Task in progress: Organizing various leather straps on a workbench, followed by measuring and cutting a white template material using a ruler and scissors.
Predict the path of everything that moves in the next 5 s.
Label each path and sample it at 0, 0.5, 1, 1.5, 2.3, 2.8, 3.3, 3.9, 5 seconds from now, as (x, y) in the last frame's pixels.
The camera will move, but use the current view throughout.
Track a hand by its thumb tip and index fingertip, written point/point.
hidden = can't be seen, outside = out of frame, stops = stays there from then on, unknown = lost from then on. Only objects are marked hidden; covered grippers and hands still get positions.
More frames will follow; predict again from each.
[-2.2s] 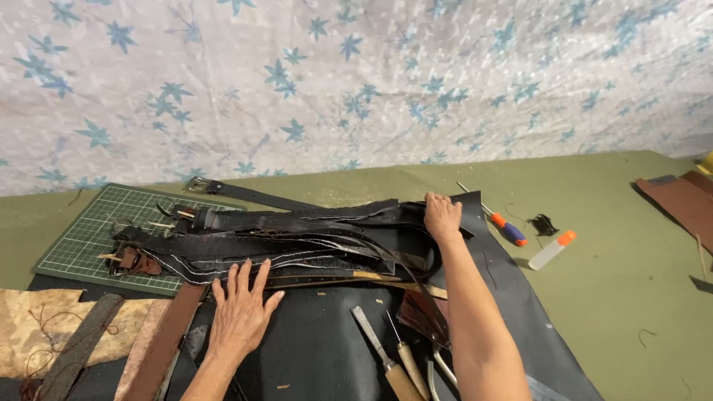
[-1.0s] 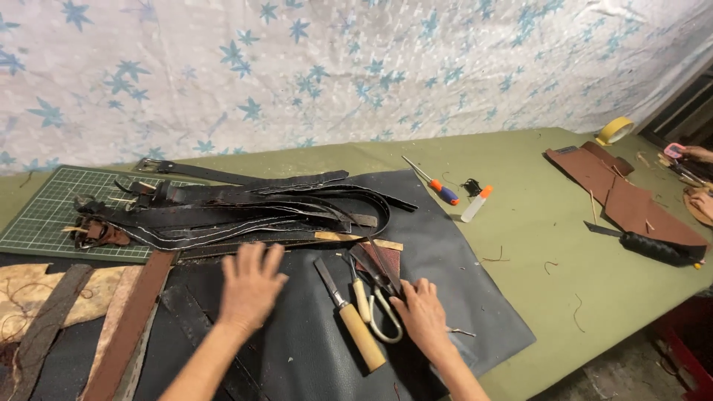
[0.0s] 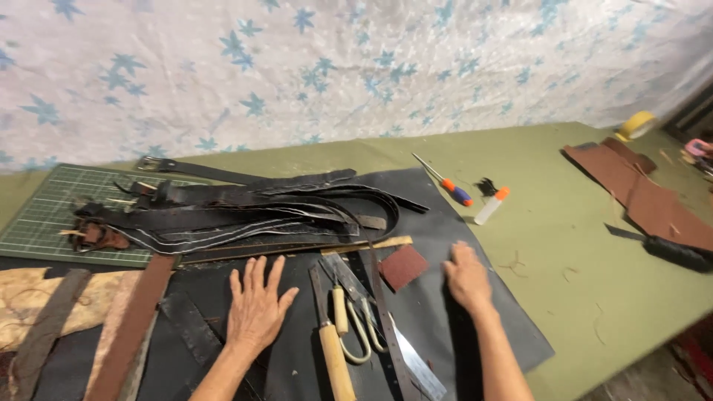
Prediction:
bundle of black leather belts: (245, 216) (245, 216) (245, 216) (245, 216) (245, 216) (245, 216) (245, 216) (245, 216) (232, 195)
steel ruler: (390, 329) (390, 329) (390, 329) (390, 329) (390, 329) (386, 322) (510, 353) (452, 258) (463, 279)
left hand: (295, 291)/(280, 258) (293, 292)/(282, 260) (282, 300)/(278, 274) outside/(223, 384) (353, 363)/(349, 323) (357, 359)/(349, 320) (383, 343)/(374, 302) (314, 286)/(304, 257) (260, 216)/(257, 207)
right hand: (446, 264)/(454, 247) (412, 204)/(419, 198) (460, 261)/(481, 266) (502, 294)/(529, 295) (505, 283)/(532, 278) (400, 359)/(416, 349) (513, 331)/(507, 327) (456, 232)/(467, 220) (357, 201)/(358, 187)

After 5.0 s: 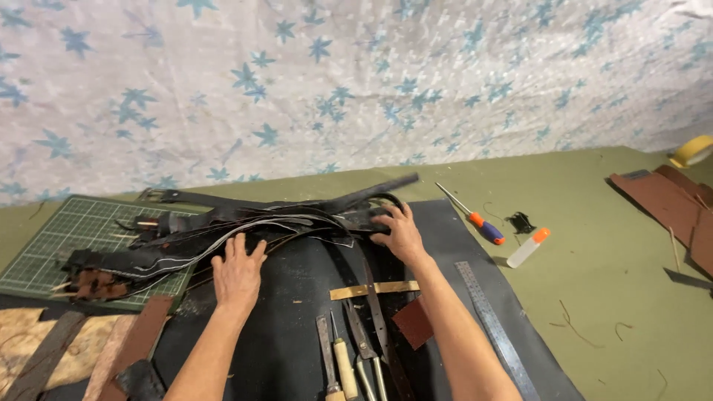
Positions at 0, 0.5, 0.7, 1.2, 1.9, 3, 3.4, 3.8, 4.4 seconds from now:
small tan leather scrap: outside outside outside outside outside outside outside outside (597, 373)
left hand: (264, 256)/(262, 244) (264, 256)/(261, 244) (265, 255)/(263, 244) (274, 270)/(267, 253) (343, 381)/(338, 344) outside/(493, 368) (514, 391)/(517, 359) stops
right hand: (372, 238)/(374, 222) (396, 218)/(402, 209) (441, 229)/(449, 219) (416, 287)/(419, 277) (433, 331)/(440, 303) outside/(565, 395) outside outside outside/(599, 400)

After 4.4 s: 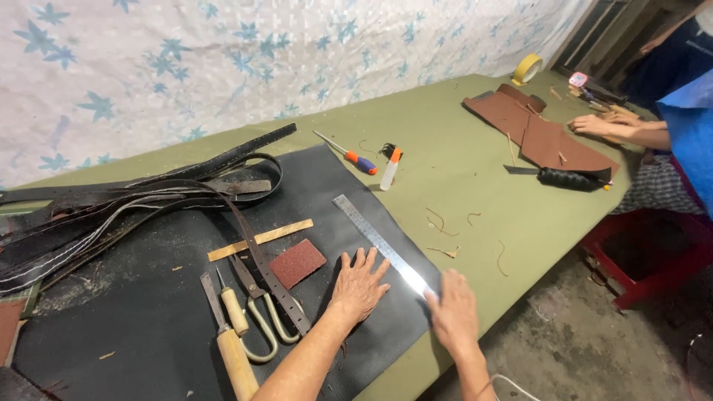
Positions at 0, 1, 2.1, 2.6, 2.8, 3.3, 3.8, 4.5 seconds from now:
steel ruler: (387, 250) (396, 245) (403, 246) (409, 247) stops
left hand: (387, 285)/(387, 259) (402, 280)/(399, 254) (409, 278)/(407, 250) (414, 281)/(413, 253) (415, 281)/(414, 254) (415, 281)/(415, 255) (416, 281)/(416, 255) (408, 383)/(413, 333)
right hand: (425, 290)/(447, 270) (431, 301)/(442, 293) (440, 298)/(450, 286) (449, 299)/(458, 292) stops

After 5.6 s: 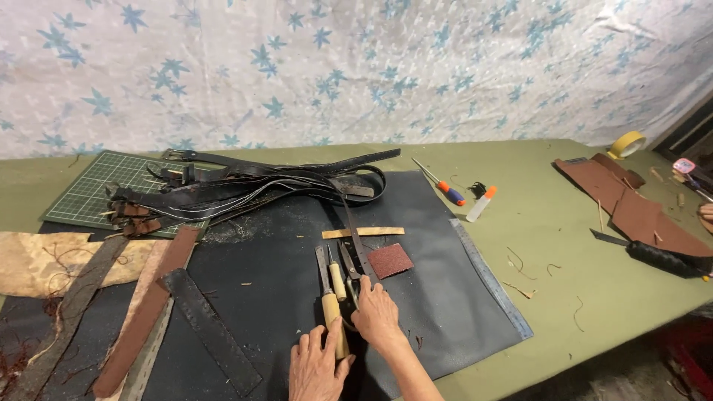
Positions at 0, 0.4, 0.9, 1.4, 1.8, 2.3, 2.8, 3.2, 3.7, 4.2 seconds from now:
metal scissors: (354, 281) (354, 282) (347, 294) (350, 287) (362, 290) (489, 323) (562, 378) (567, 394) (558, 392) (556, 388)
wooden-handled chisel: (331, 303) (331, 303) (331, 303) (331, 303) (331, 303) (330, 305) (359, 296) stops
left hand: (351, 358)/(337, 316) (352, 356)/(336, 319) (354, 357)/(332, 323) (355, 361)/(332, 325) (351, 357)/(329, 320) (350, 358)/(327, 322) (464, 366)/(464, 333) (507, 351)/(509, 323) (519, 353)/(520, 323) (527, 353)/(526, 320)
right hand: (361, 314)/(365, 284) (364, 316)/(367, 272) (347, 312)/(353, 282) (342, 298)/(336, 282) (355, 296)/(348, 285) (496, 323)/(474, 314) (561, 380)/(541, 368) (560, 391)/(547, 387) (553, 394)/(539, 391) (551, 392)/(539, 389)

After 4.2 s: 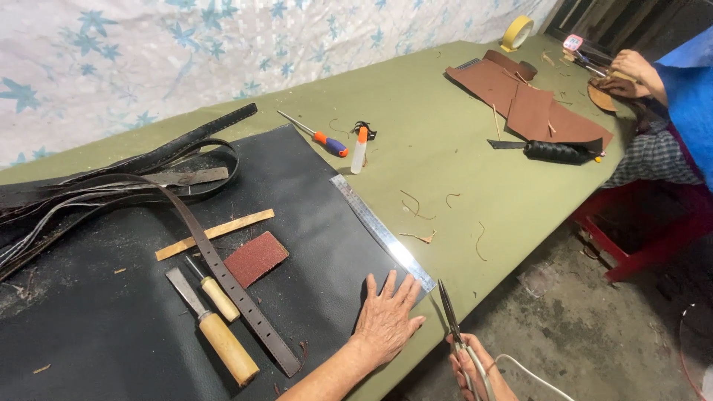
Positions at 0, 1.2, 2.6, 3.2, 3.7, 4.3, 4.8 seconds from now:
metal scissors: (459, 343) (469, 357) (458, 334) (462, 342) (448, 377) (442, 271) (424, 261)
left hand: (424, 319)/(419, 281) (416, 306)/(409, 293) (415, 300)/(407, 300) (416, 302)/(407, 301) (414, 307)/(411, 284) (418, 306)/(412, 277) (409, 300)/(409, 276)
right hand: (456, 346)/(447, 344) (471, 355)/(452, 362) (452, 337)/(447, 347) (457, 347)/(449, 354) (431, 393)/(442, 362) (437, 283)/(448, 260) (424, 277)/(431, 260)

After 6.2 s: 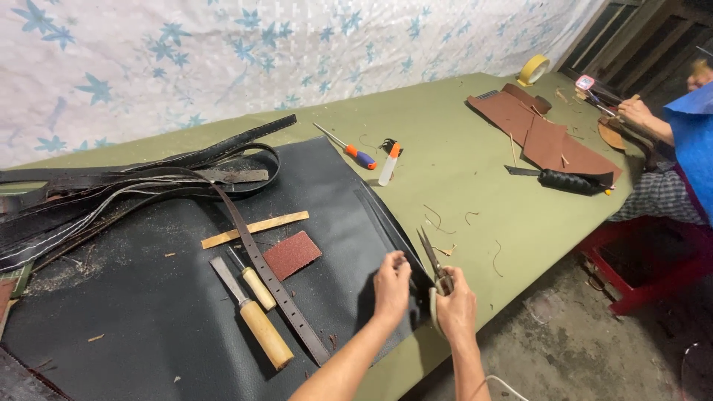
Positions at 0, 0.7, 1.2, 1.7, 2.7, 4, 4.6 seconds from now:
steel ruler: (384, 239) (342, 249) (298, 269) (288, 274) (248, 216) (254, 320) (252, 323)
metal scissors: (439, 276) (376, 314) (367, 330) (395, 294) (384, 309) stops
black leather sheet with white backing: (200, 301) (197, 302) (191, 307) (189, 311) (170, 313) (170, 324) (166, 326)
left hand: (405, 265)/(405, 255) (363, 268)/(359, 261) (322, 292)/(318, 291) (310, 302)/(306, 303) (281, 225)/(278, 223) (267, 315)/(238, 344) (250, 343)/(232, 316)
right hand: (435, 291)/(441, 272) (387, 322)/(382, 303) (343, 344)/(359, 316) (391, 302)/(398, 283) (338, 353)/(324, 337) (307, 384)/(296, 393) (281, 380)/(291, 393)

